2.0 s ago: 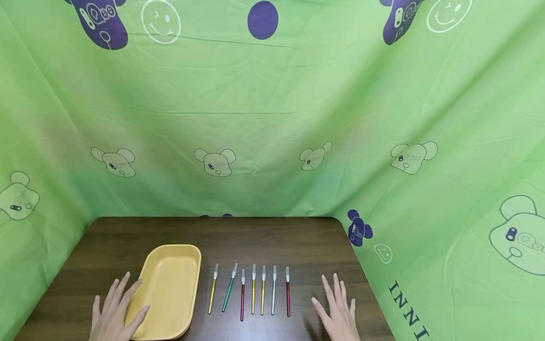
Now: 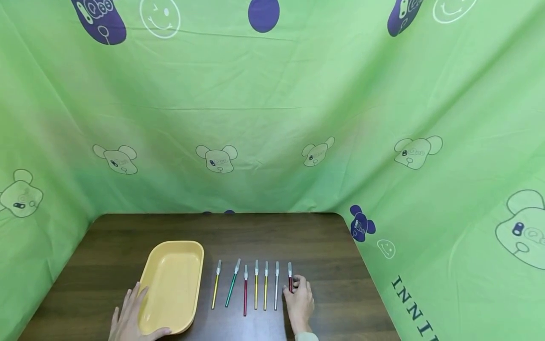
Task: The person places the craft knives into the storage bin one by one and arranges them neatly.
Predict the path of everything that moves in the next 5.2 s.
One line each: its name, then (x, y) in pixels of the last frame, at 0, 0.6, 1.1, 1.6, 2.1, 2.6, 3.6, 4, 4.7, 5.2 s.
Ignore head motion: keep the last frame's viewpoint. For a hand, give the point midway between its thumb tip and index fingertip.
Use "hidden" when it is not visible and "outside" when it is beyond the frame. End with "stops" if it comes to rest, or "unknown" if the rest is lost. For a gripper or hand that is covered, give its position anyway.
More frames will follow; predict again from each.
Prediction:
red craft knife: (290, 286) (291, 286) (289, 288) (269, 284) (238, 285) (203, 288) (163, 302) (158, 306) stops
right hand: (304, 283) (304, 286) (304, 286) (282, 281) (251, 282) (218, 285) (178, 299) (173, 305) (174, 300) (178, 292)

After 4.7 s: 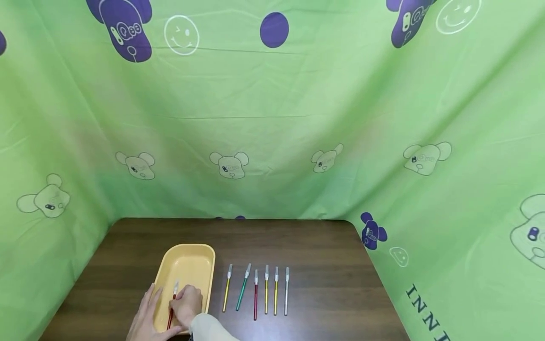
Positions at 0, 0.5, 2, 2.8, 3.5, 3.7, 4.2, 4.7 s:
right hand: (187, 301) (191, 293) (247, 284) (278, 282) (293, 286) (296, 286) (300, 288) (304, 290)

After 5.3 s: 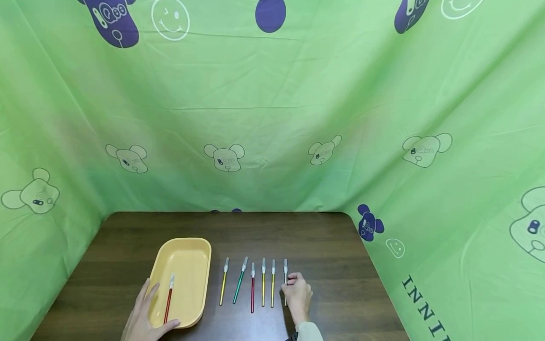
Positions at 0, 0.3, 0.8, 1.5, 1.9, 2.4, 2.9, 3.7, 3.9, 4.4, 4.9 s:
silver craft knife: (286, 283) (285, 283) (285, 283) (281, 278) (275, 278) (267, 278) (258, 277) (252, 278) (251, 280) (243, 282) (231, 286)
right hand: (301, 282) (299, 282) (299, 282) (295, 276) (290, 277) (282, 277) (274, 276) (268, 278) (267, 279) (259, 282) (247, 285)

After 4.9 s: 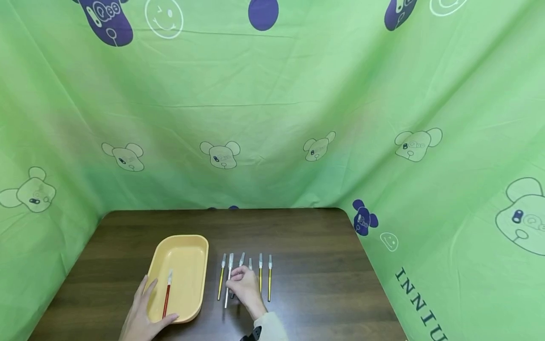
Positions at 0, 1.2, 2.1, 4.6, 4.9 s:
silver craft knife: (228, 280) (209, 278) (189, 282) hidden (177, 292)
right hand: (244, 280) (225, 278) (205, 278) unknown

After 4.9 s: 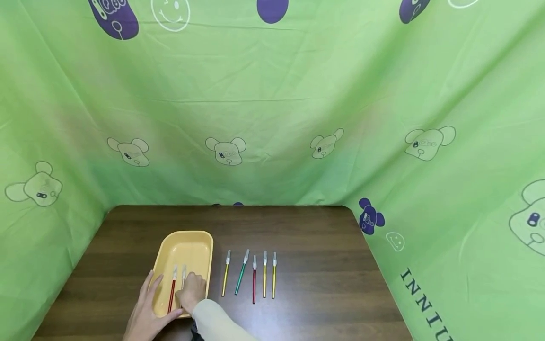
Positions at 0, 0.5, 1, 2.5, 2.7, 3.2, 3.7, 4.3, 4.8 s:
right hand: (198, 290) (197, 278) (215, 267) (279, 268) (283, 270) (288, 272) stops

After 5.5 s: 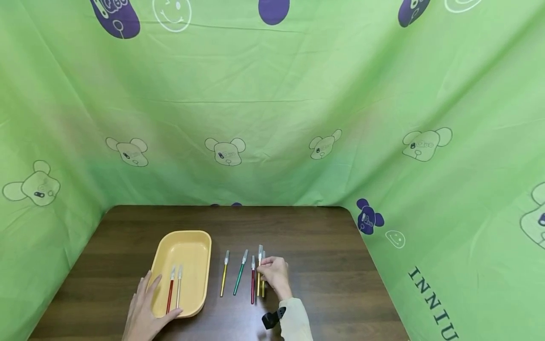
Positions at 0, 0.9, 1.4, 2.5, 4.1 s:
gold craft knife: (259, 270) (232, 266) (221, 265) (196, 270) hidden
right hand: (273, 268) (246, 263) (235, 262) (211, 266) unknown

